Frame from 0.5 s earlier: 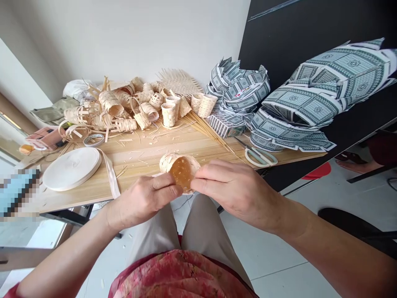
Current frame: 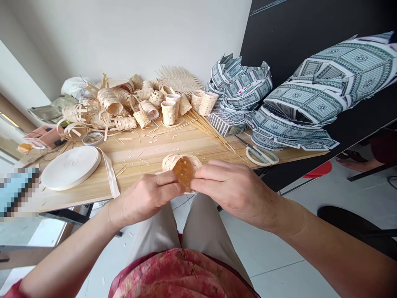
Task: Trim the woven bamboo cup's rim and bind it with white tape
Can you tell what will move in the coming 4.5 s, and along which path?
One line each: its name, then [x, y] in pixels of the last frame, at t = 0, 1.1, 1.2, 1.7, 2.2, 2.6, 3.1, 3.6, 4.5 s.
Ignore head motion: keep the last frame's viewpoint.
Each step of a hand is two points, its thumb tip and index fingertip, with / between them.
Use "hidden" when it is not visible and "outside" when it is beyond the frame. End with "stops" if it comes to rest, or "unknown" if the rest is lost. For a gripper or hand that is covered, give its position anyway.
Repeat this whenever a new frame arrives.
small woven bamboo cup: [182, 171] [192, 181] [191, 181] [188, 181] [180, 165] [179, 163] [162, 146] stops
white tape strip: [114, 185] [112, 189] [112, 189] [110, 187] [110, 177] [111, 179] [114, 171] [117, 165] [111, 166]
needle with dark thread: [189, 190] hidden hidden hidden [195, 180] [193, 175] [202, 157] [216, 149] [214, 159]
left hand: [176, 191]/[181, 198] [190, 193]/[194, 202] [190, 193]/[192, 201] [185, 193]/[190, 202] [171, 179]/[185, 185] [169, 176]/[183, 182] [160, 156]/[166, 162] [158, 158]/[167, 160] [159, 143]/[157, 147]
right hand: [200, 180]/[195, 191] [194, 186]/[198, 201] [193, 186]/[196, 199] [193, 187]/[195, 195] [202, 171]/[198, 165] [194, 173]/[196, 173] [205, 147]/[207, 147] [212, 146]/[212, 148] [217, 153]/[218, 159]

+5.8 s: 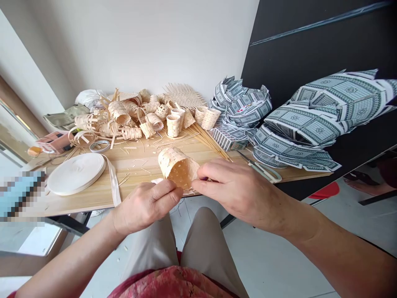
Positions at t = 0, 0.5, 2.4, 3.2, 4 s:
small woven bamboo cup: [178, 168] [177, 168] [180, 177] [195, 186] [190, 182]
left hand: [171, 193]/[180, 193] [172, 194]/[179, 195] [178, 194]/[186, 197] [190, 197]/[197, 207] [189, 198]/[197, 203]

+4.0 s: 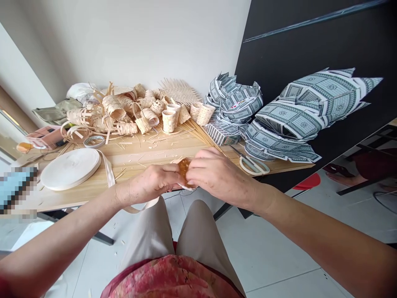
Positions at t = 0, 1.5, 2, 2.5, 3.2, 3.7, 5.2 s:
small woven bamboo cup: [185, 172] [129, 154] [121, 160] [153, 171] [171, 164] [176, 156] [162, 159]
white tape strip: [112, 180] [109, 204] [104, 212] [87, 186] [100, 184] [117, 181] [108, 182]
needle with dark thread: hidden hidden hidden [345, 172] [190, 180] [194, 181] [177, 187]
left hand: [184, 186]/[191, 191] [123, 163]/[131, 169] [114, 171]/[125, 178] [149, 186]/[154, 194] [169, 180]/[174, 185] [170, 183]/[178, 180] [158, 186]/[169, 182]

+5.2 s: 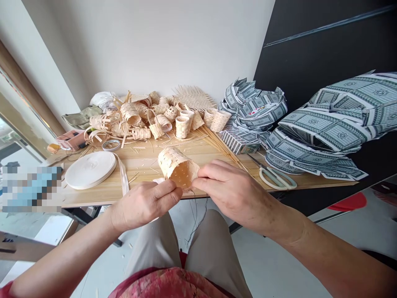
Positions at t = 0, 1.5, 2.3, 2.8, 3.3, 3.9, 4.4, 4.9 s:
small woven bamboo cup: [177, 167] [198, 196] [185, 189] [187, 195] [182, 186] [184, 195] [178, 195] [173, 178]
needle with dark thread: [192, 197] [202, 222] [197, 214] [196, 216] [199, 199] [189, 199] [185, 198] [196, 192]
left hand: [173, 195]/[183, 191] [187, 203]/[196, 214] [186, 204]/[188, 208] [185, 208]/[188, 214] [180, 193]/[182, 196] [186, 195]/[184, 197] [186, 193]/[179, 196] [169, 194]/[173, 196]
right hand: [203, 179]/[199, 194] [200, 196]/[203, 213] [188, 193]/[193, 201] [192, 197]/[195, 206] [201, 187]/[195, 194] [189, 192]/[189, 203] [187, 190]/[190, 199] [214, 188]/[194, 184]

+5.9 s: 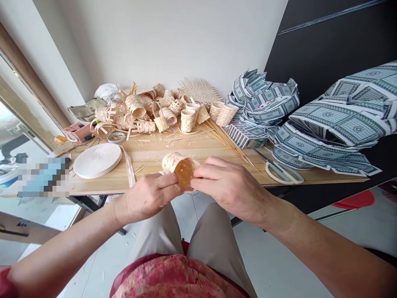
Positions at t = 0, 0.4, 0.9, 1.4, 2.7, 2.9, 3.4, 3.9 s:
small woven bamboo cup: [180, 171] [190, 180] [196, 183] [194, 181] [186, 164] [184, 159] [191, 155] [187, 156]
white tape strip: [131, 180] [131, 179] [133, 181] [133, 177] [135, 173] [136, 172] [142, 166] [140, 169]
needle with dark thread: [190, 188] [195, 197] [200, 202] [198, 195] [191, 181] [197, 157] [193, 168] [195, 170]
left hand: [176, 190]/[180, 193] [189, 193]/[192, 200] [193, 192]/[195, 201] [193, 190]/[193, 195] [185, 177]/[188, 181] [182, 171]/[186, 172] [187, 169]/[197, 169] [184, 168]/[197, 167]
right hand: [195, 179]/[194, 190] [195, 181]/[199, 198] [197, 186]/[198, 198] [196, 185]/[201, 196] [189, 170]/[194, 179] [203, 153]/[197, 161] [198, 169]/[193, 175] [189, 185]/[182, 188]

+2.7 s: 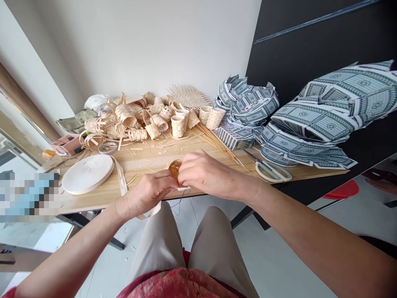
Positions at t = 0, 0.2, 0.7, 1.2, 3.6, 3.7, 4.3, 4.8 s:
small woven bamboo cup: [176, 174] [174, 169] [181, 163] [178, 165] [163, 165] [172, 170] [185, 174] [182, 173]
white tape strip: [123, 187] [125, 186] [132, 179] [130, 182] [118, 193] [120, 198] [125, 196] [126, 195]
needle with dark thread: [181, 190] [185, 167] [184, 176] [185, 179] hidden [244, 204] [191, 182] [190, 181]
left hand: [175, 187]/[179, 191] [172, 180]/[177, 182] [179, 177]/[188, 177] [176, 177]/[188, 174] [155, 169]/[155, 168] [164, 173]/[162, 173] [183, 183]/[184, 182] [184, 184]/[185, 184]
right hand: [179, 180]/[185, 188] [190, 162]/[185, 170] [188, 178]/[184, 184] [179, 195]/[173, 199] unknown

